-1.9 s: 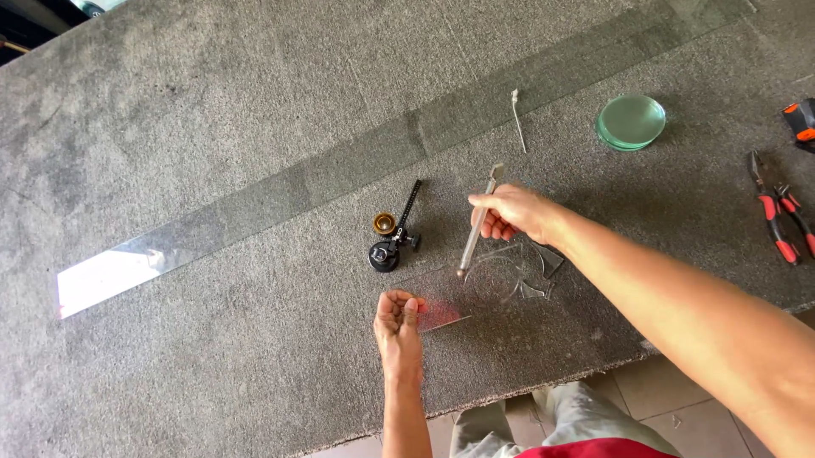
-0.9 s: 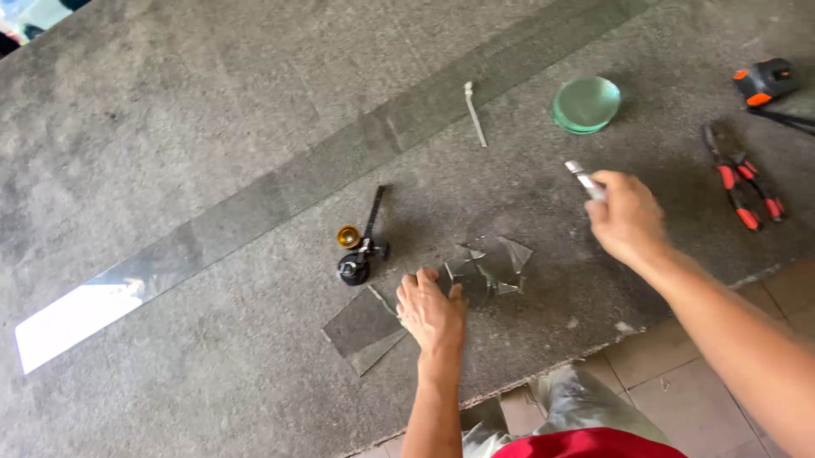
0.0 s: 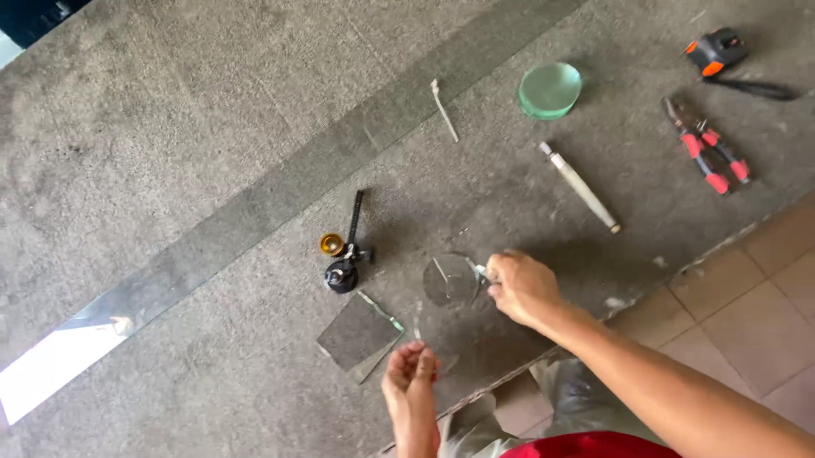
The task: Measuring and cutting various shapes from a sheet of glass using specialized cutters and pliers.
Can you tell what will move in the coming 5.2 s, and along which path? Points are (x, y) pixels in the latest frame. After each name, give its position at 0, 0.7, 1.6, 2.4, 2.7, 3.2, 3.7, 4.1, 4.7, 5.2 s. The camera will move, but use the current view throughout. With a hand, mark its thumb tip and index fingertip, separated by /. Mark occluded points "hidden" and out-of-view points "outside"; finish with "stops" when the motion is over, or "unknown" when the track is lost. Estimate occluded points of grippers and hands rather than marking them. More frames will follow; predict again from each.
red-handled pliers: (704, 144) (704, 144) (700, 145) (540, 406) (529, 403) (528, 403) (533, 399) (537, 403) (525, 301) (621, 330)
clear glass disc: (451, 280) (451, 280) (481, 286) (477, 334) (473, 337) (472, 338) (476, 337) (487, 331) (421, 340) (458, 309)
curved glass shard: (418, 331) (548, 375) hidden hidden hidden hidden hidden hidden hidden hidden
left hand: (429, 352)/(427, 348) (553, 392)/(539, 379) (465, 290)/(447, 279) (473, 333)/(446, 304) (470, 335)/(449, 307) (471, 337)/(446, 311) (474, 336)/(451, 310) (477, 330)/(456, 299) (409, 341)/(409, 337) (441, 324)/(439, 319)
right hand: (493, 291)/(496, 275) (636, 396)/(640, 397) (700, 177)/(728, 167) (559, 439)/(550, 429) (546, 430)/(541, 423) (542, 425)/(540, 418) (541, 419)/(539, 411) (547, 426)/(543, 417) (558, 327)/(553, 305) (657, 371)/(652, 358)

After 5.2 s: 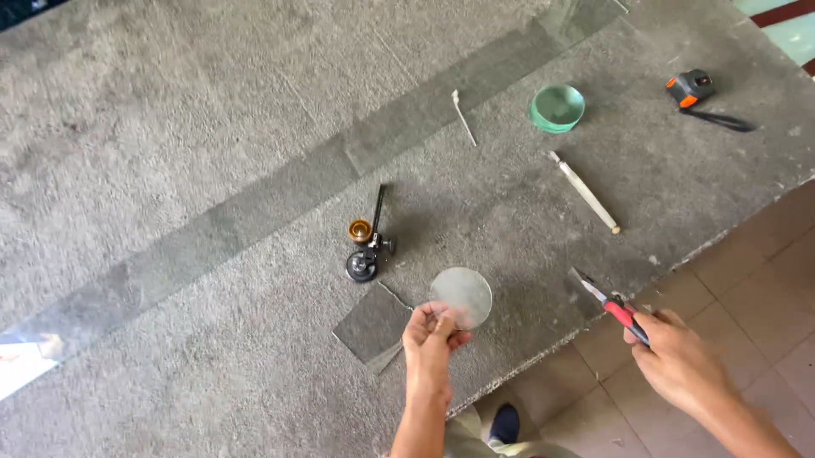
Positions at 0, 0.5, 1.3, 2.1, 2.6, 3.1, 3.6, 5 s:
red-handled pliers: (611, 305) (668, 268) (640, 178) hidden hidden (633, 145) stops
black circle cutter with gold knob: (372, 242) (372, 242) (372, 242) (372, 242) (353, 256) (386, 247) (481, 280) (462, 267)
clear glass disc: (460, 298) (489, 257) (513, 141) (542, 114) stops
small square glass piece: (374, 327) (374, 327) (374, 327) (381, 333) (443, 280) (456, 276) (440, 271) (438, 273)
left hand: (444, 313)/(442, 309) (490, 263)/(486, 257) (555, 126)/(514, 75) (373, 346)/(342, 372) (434, 292)/(402, 301) (390, 293)/(331, 287) (458, 312)/(440, 270) (469, 289)/(413, 263)
right hand: (641, 347)/(635, 337) (671, 298)/(673, 288) (628, 225)/(632, 201) (524, 204)/(515, 179) (386, 232)/(380, 221) (425, 235)/(427, 228) (525, 284)/(525, 273) (516, 229)/(515, 227)

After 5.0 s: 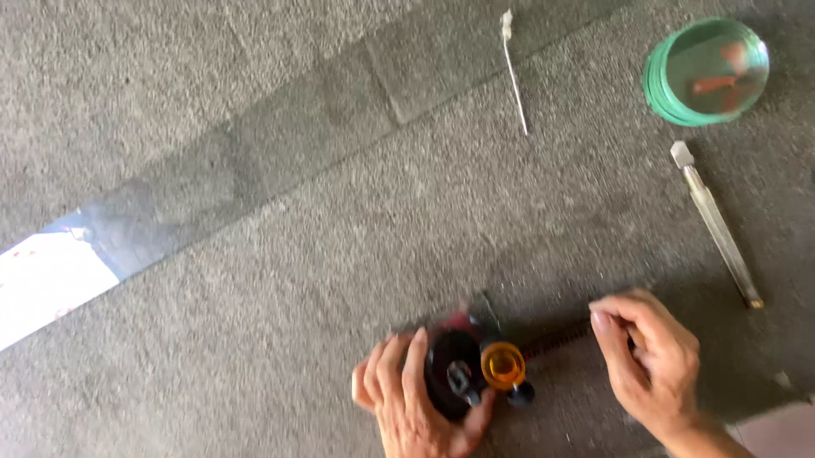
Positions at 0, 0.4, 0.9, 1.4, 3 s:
black circle cutter with gold knob: (494, 369) (497, 370) (493, 368) (502, 374) (507, 397)
small square glass piece: (456, 346) (454, 353) (451, 350) (465, 353) (489, 332)
left hand: (493, 386)/(423, 332) (485, 384)/(422, 333) (463, 396)/(441, 333) (473, 394)/(460, 336) (482, 374)/(475, 328)
right hand: (601, 312)/(600, 307) (597, 309)/(597, 304) (595, 307)/(591, 302) (603, 313)/(600, 311) (494, 407)/(488, 384)

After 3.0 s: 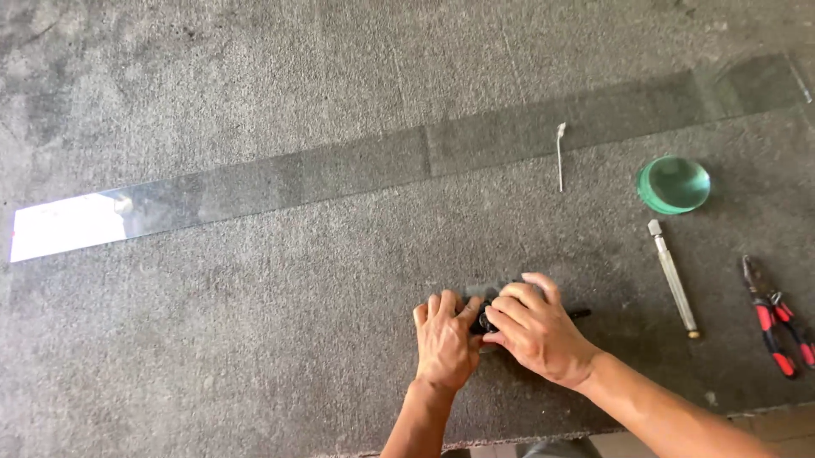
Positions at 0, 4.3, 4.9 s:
black circle cutter with gold knob: (499, 318) (562, 288) (562, 288)
white oil swab stick: (560, 156) outside (517, 325)
small square glass piece: (486, 309) hidden (521, 295)
left hand: (478, 337)/(479, 297) outside (435, 311)/(371, 287)
right hand: (488, 337)/(487, 312) outside (533, 351)/(534, 350)

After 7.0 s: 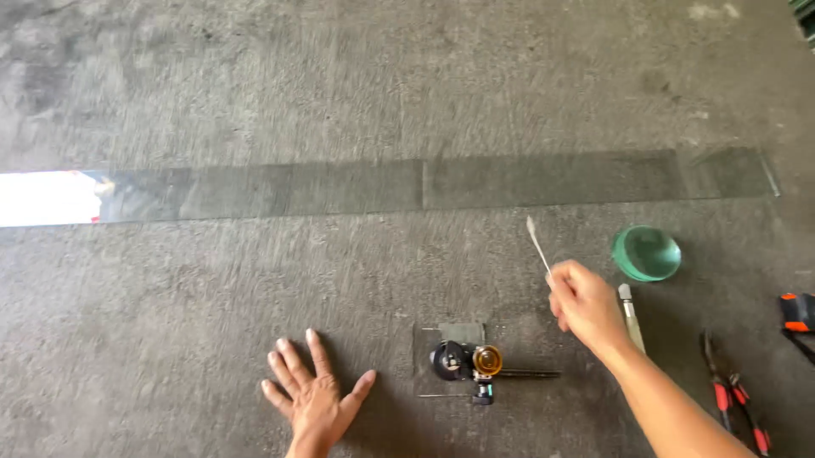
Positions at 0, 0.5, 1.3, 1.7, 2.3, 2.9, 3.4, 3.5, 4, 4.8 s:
black circle cutter with gold knob: (476, 366) (476, 366) (476, 346) (441, 396) (395, 382) (364, 422) (410, 336) (425, 331) (443, 335) (464, 353)
white oil swab stick: (539, 247) (521, 212) stops
left hand: (372, 374)/(304, 333) (369, 367)/(295, 330) (402, 345)/(328, 275) (410, 335)/(332, 268) (390, 421)/(371, 399) outside/(456, 445) outside/(444, 415) outside/(446, 413) (435, 439)/(417, 397) (403, 402)/(406, 363)
right hand: (546, 283)/(545, 290) (535, 314)/(537, 312) (526, 372)/(533, 360) outside (429, 376)/(434, 371) (379, 423)/(340, 388) (411, 312)/(425, 255) (429, 306)/(452, 253) (460, 321)/(498, 276) (481, 364)/(531, 333)

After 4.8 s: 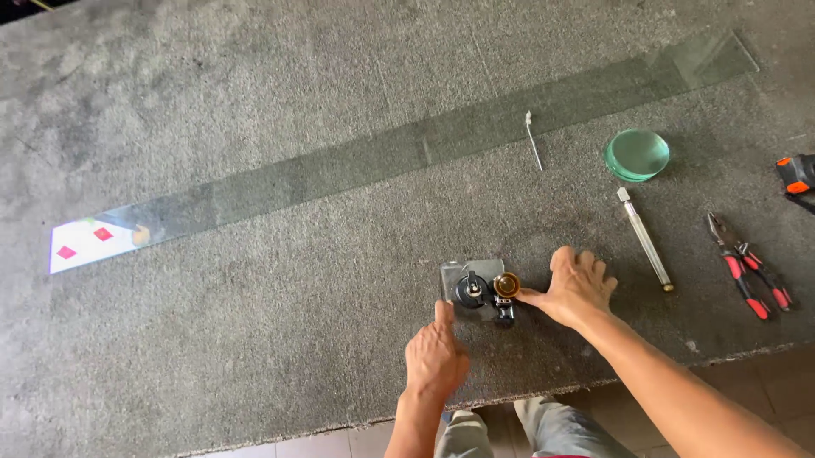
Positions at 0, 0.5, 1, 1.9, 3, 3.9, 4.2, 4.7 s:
pen-style glass cutter: (646, 239) (646, 239) (650, 246) (657, 260) (536, 283) (606, 284) (590, 317) (518, 334)
black circle cutter with gold knob: (497, 293) (543, 313) (508, 305) (437, 286) (342, 285) stops
small square glass piece: (474, 291) (474, 291) (474, 291) (474, 291) (474, 291) (478, 303) (438, 313) (439, 315)
left hand: (451, 346)/(446, 312) (508, 343)/(503, 310) (520, 317)/(519, 307) (442, 304)/(436, 293) (431, 342)/(410, 314) (468, 313)/(451, 292) (434, 330)/(430, 331) (420, 335)/(397, 322)
right hand: (517, 301)/(560, 264) (549, 292)/(556, 266) unknown

